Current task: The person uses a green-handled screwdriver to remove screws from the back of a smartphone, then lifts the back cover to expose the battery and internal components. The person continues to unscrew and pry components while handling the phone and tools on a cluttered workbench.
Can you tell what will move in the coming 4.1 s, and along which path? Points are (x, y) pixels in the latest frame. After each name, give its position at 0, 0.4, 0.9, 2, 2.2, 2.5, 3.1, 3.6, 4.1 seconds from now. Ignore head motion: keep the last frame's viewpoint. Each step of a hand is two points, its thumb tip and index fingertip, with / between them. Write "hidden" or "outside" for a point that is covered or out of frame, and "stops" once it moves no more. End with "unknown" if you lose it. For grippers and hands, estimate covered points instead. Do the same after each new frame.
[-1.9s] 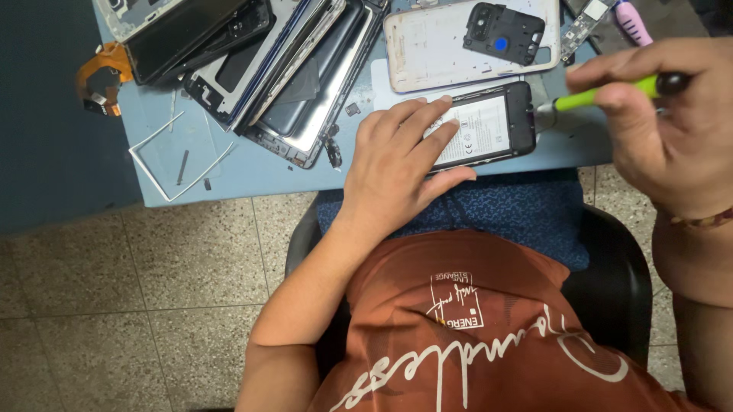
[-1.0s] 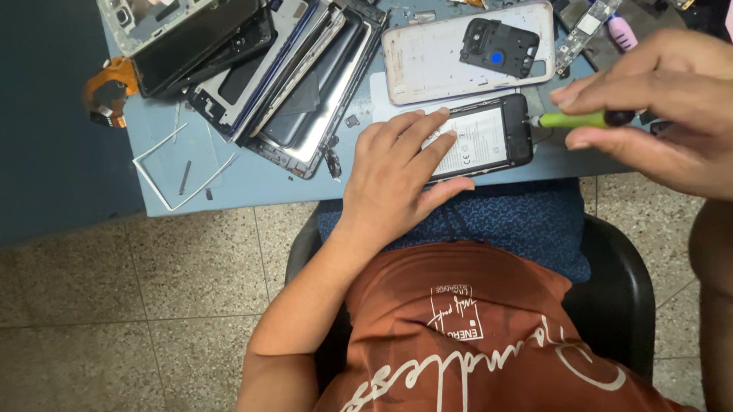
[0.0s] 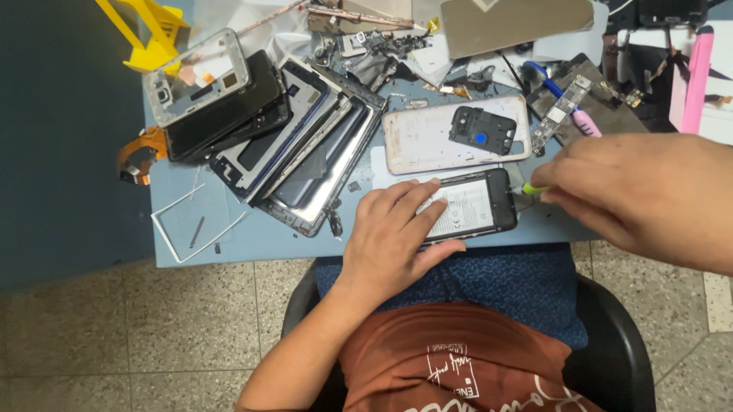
green-handled screwdriver: (536, 188) (537, 187) (536, 189) (544, 193) (550, 190) (548, 192) (549, 192) (530, 193) (552, 193)
right hand: (560, 208)/(535, 174) (566, 202)/(581, 185) (576, 212)/(539, 187) (568, 214)/(561, 183) (559, 218)/(549, 170) (568, 216)/(553, 174) (571, 212)/(564, 179) (551, 219)/(536, 186) (563, 215)/(557, 181)

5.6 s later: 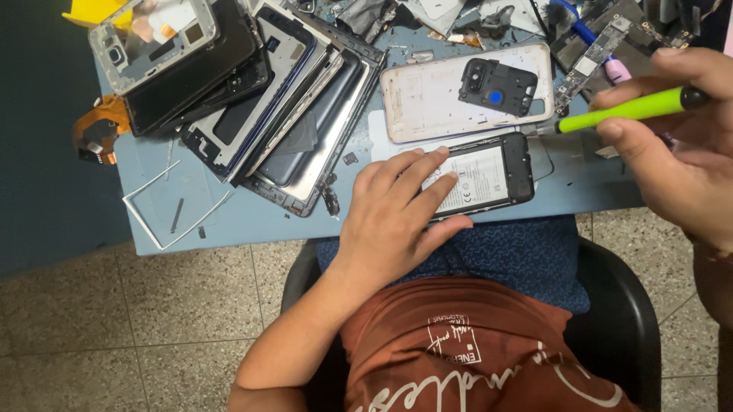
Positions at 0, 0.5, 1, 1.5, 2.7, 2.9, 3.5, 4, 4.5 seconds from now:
green-handled screwdriver: (613, 113) (600, 108) (566, 122) (550, 124) (556, 127) (569, 119) (543, 133) stops
right hand: (608, 130)/(644, 63) (596, 130)/(603, 76) (590, 135)/(576, 94) (588, 129)/(561, 109) (574, 130)/(544, 102) (591, 135)/(582, 98) (586, 144)/(554, 122) (565, 141)/(553, 120) (578, 148)/(556, 129)

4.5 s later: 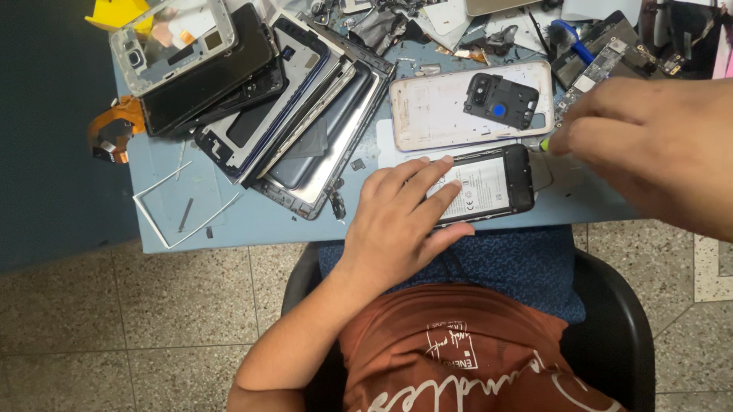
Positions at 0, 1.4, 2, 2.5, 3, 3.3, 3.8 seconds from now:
green-handled screwdriver: (546, 144) (571, 137) (581, 136) (652, 127) hidden hidden hidden
right hand: (577, 161)/(555, 142) (572, 159)/(566, 124) (586, 163)/(582, 129) (665, 88)/(638, 87) (539, 167)/(513, 123) (536, 166)/(507, 126) (534, 166)/(514, 140)

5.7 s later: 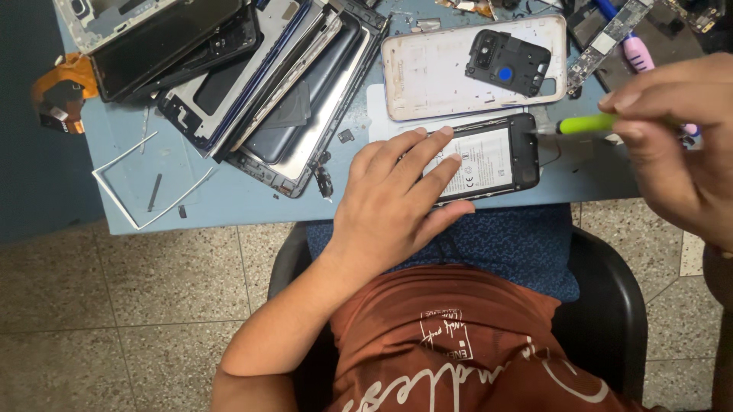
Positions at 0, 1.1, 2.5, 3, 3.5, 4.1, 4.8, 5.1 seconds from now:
green-handled screwdriver: (596, 122) (593, 138) (565, 142) (567, 140) (583, 135) (649, 124) (647, 121) (645, 117)
left hand: (468, 209)/(452, 161) (467, 209)/(451, 162) (467, 210)/(449, 161) (467, 209)/(450, 161) (468, 211)/(450, 159) (447, 221)/(447, 161) (443, 225)/(452, 174) (426, 207)/(447, 164)
right hand: (623, 126)/(630, 107) (622, 156)/(606, 119) (581, 171)/(573, 137) (585, 165)/(577, 144) (610, 161)/(604, 147) (640, 131)/(649, 113) (622, 125)/(622, 97) (614, 118)/(607, 96)

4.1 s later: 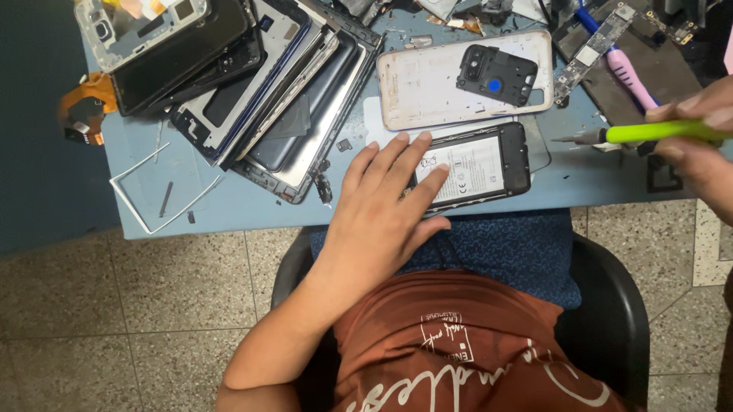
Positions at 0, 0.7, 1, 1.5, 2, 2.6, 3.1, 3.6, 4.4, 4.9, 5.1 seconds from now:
green-handled screwdriver: (647, 132) (645, 129) (642, 125) (651, 120) (656, 148) hidden hidden (591, 105) (628, 139) (649, 159) (637, 152)
black smartphone with exposed battery: (450, 171) (454, 178) (461, 174) (435, 116) (431, 126) (437, 132) (444, 123) (469, 140) (457, 174) (449, 168) (447, 164)
left hand: (445, 227)/(442, 169) (440, 230)/(447, 181) (423, 213)/(442, 171) (401, 154)/(408, 129) (397, 154)/(410, 137) (407, 156)/(419, 137) (412, 169)/(419, 132) (408, 187)/(425, 146) (417, 206)/(443, 182) (426, 215)/(443, 181) (424, 215)/(443, 178)
right hand: (638, 139)/(647, 121) (619, 133)/(619, 106) (611, 126)/(605, 105) (635, 125)/(629, 113) (645, 136)/(634, 111) (545, 106)/(506, 72) (543, 102)/(544, 48) (541, 122)/(522, 91) (548, 166)/(531, 138) (658, 112)/(638, 109) (656, 119)/(643, 120)

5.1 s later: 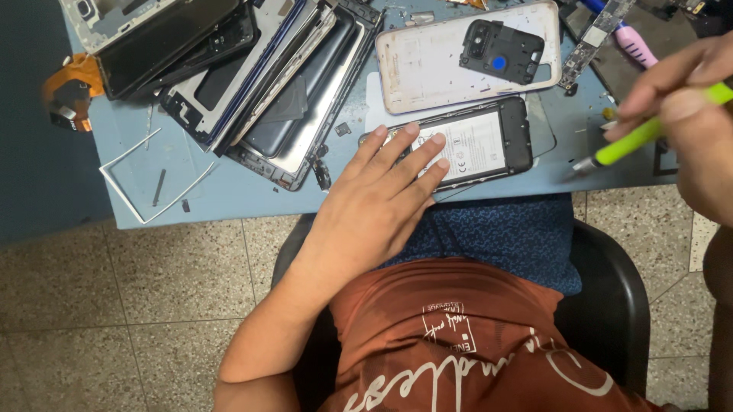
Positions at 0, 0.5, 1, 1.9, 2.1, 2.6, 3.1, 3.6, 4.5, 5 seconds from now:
green-handled screwdriver: (644, 134) (625, 121) (622, 144) (604, 168) (581, 172) (558, 170) (565, 169) (564, 168) (557, 173) (544, 168)
right hand: (665, 99)/(651, 101) (604, 127)/(654, 92) (606, 149)/(651, 119) (587, 193)/(601, 169) (586, 194)/(590, 186) (571, 199)/(566, 164) (576, 208)/(575, 176) (576, 200)/(561, 155) (575, 203)/(555, 180) (587, 198)/(557, 165)

